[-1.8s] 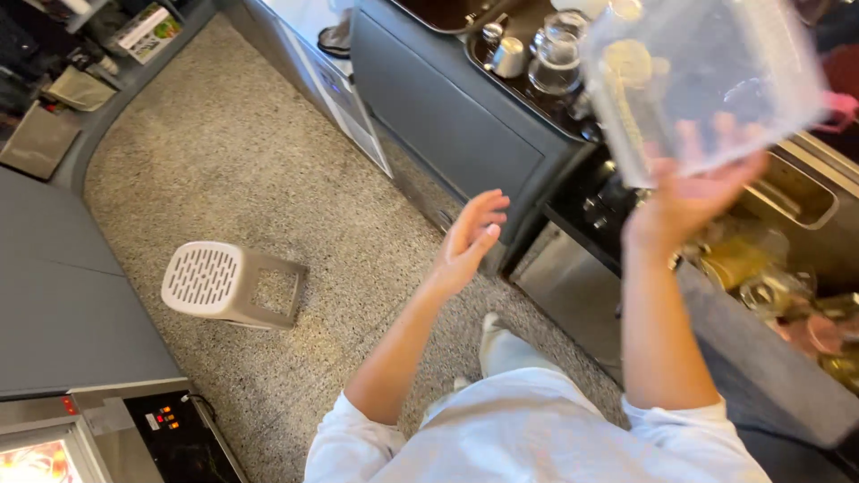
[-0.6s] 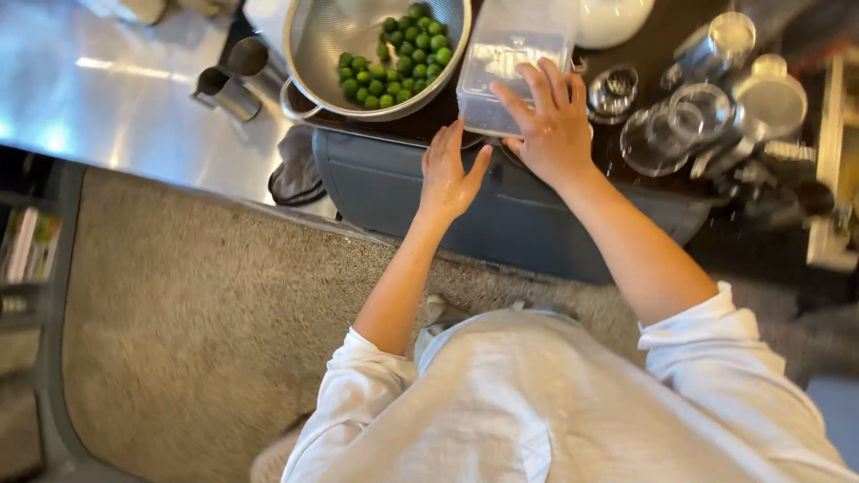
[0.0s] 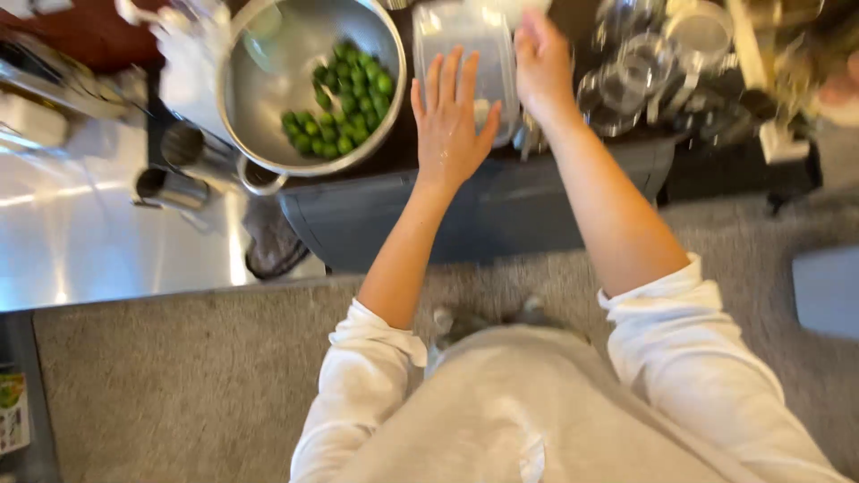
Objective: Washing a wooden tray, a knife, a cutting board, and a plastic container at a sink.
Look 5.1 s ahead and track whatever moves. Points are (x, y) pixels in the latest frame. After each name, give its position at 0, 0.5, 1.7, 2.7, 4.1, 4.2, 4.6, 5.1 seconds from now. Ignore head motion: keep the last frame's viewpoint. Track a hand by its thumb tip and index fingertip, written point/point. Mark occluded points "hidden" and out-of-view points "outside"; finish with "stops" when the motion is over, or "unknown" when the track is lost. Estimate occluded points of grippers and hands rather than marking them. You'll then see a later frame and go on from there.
clear plastic container: (463, 70) (462, 71) (567, 54) (454, 54) hidden hidden hidden hidden
left hand: (495, 107)/(470, 56) (489, 95)/(452, 57) (730, 239)/(733, 235) (509, 100)/(460, 52) (805, 300)/(816, 292) (850, 311)/(854, 307) outside outside
right hand: (517, 30)/(518, 15) (491, 8)/(498, 17) (763, 237)/(774, 248) (483, 15)/(489, 13) outside outside outside outside

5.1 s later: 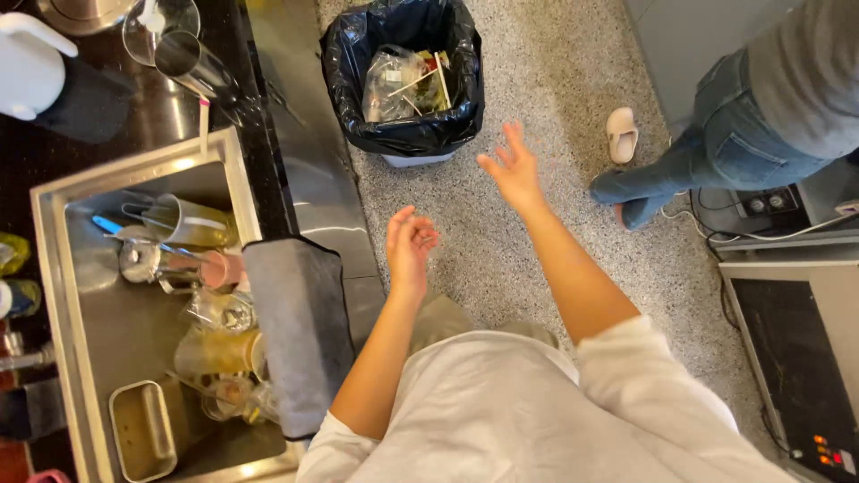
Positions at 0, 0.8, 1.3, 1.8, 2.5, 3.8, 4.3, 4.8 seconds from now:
stainless steel cup: (195, 67) (195, 67) (195, 67) (195, 67) (210, 117) outside outside (8, 373)
left hand: (414, 220)/(414, 206) (412, 164)/(419, 156) (464, 133)/(454, 116) (404, 257)/(376, 252) (348, 295)/(298, 299) (237, 158)/(172, 201) (195, 284)/(154, 299) (17, 308)/outside
right hand: (495, 149)/(503, 134) (498, 131)/(495, 105) (481, 139)/(467, 120) (431, 193)/(423, 190) (287, 139)/(267, 71) (245, 156)/(164, 144) (176, 239)/(123, 216) (184, 316)/(136, 285)

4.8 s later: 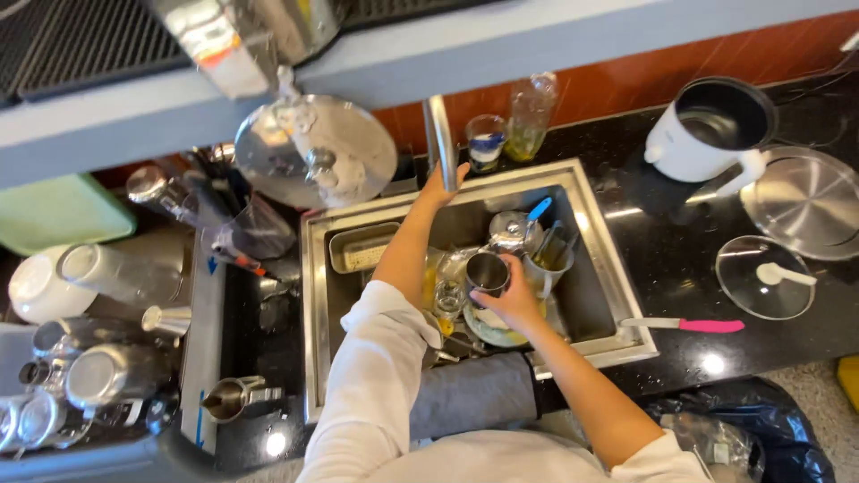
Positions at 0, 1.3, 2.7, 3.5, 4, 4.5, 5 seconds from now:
stainless steel cup: (487, 275) (455, 258) (460, 274) (475, 249) (484, 245) (469, 252) (463, 247)
chrome faucet: (440, 141) hidden (457, 165) (457, 165) (457, 165) hidden hidden
left hand: (468, 170)/(451, 149) (480, 298)/(449, 268) (484, 278)/(465, 248) (483, 276)/(461, 236) (457, 293)/(434, 266) (488, 289)/(446, 253) (493, 265)/(458, 236)
right hand: (474, 299)/(498, 260) (468, 282)/(476, 240) (448, 263)/(459, 268) (454, 271)/(463, 268) (474, 279)/(482, 271) (467, 267)/(479, 262) (453, 238)/(469, 250)

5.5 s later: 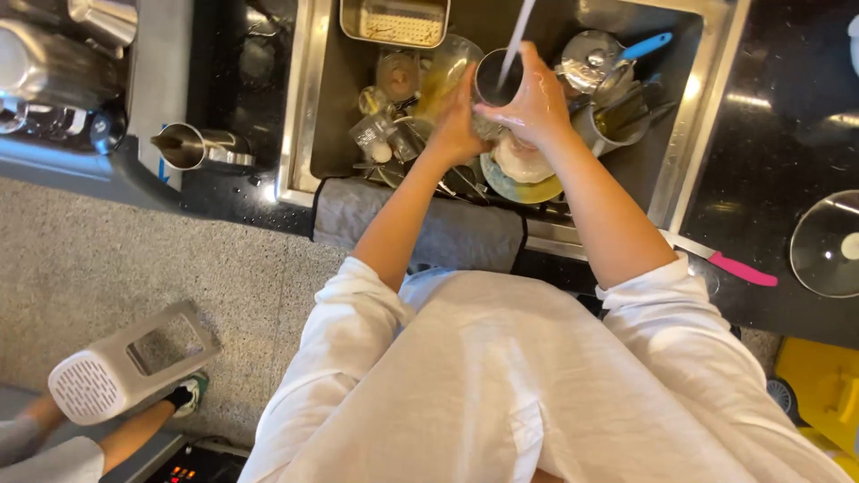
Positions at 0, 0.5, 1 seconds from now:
left hand: (497, 130)/(472, 64) (456, 79)/(493, 94) (521, 60)/(481, 26)
right hand: (479, 106)/(514, 49) (479, 101)/(504, 63) (525, 67)/(481, 70)

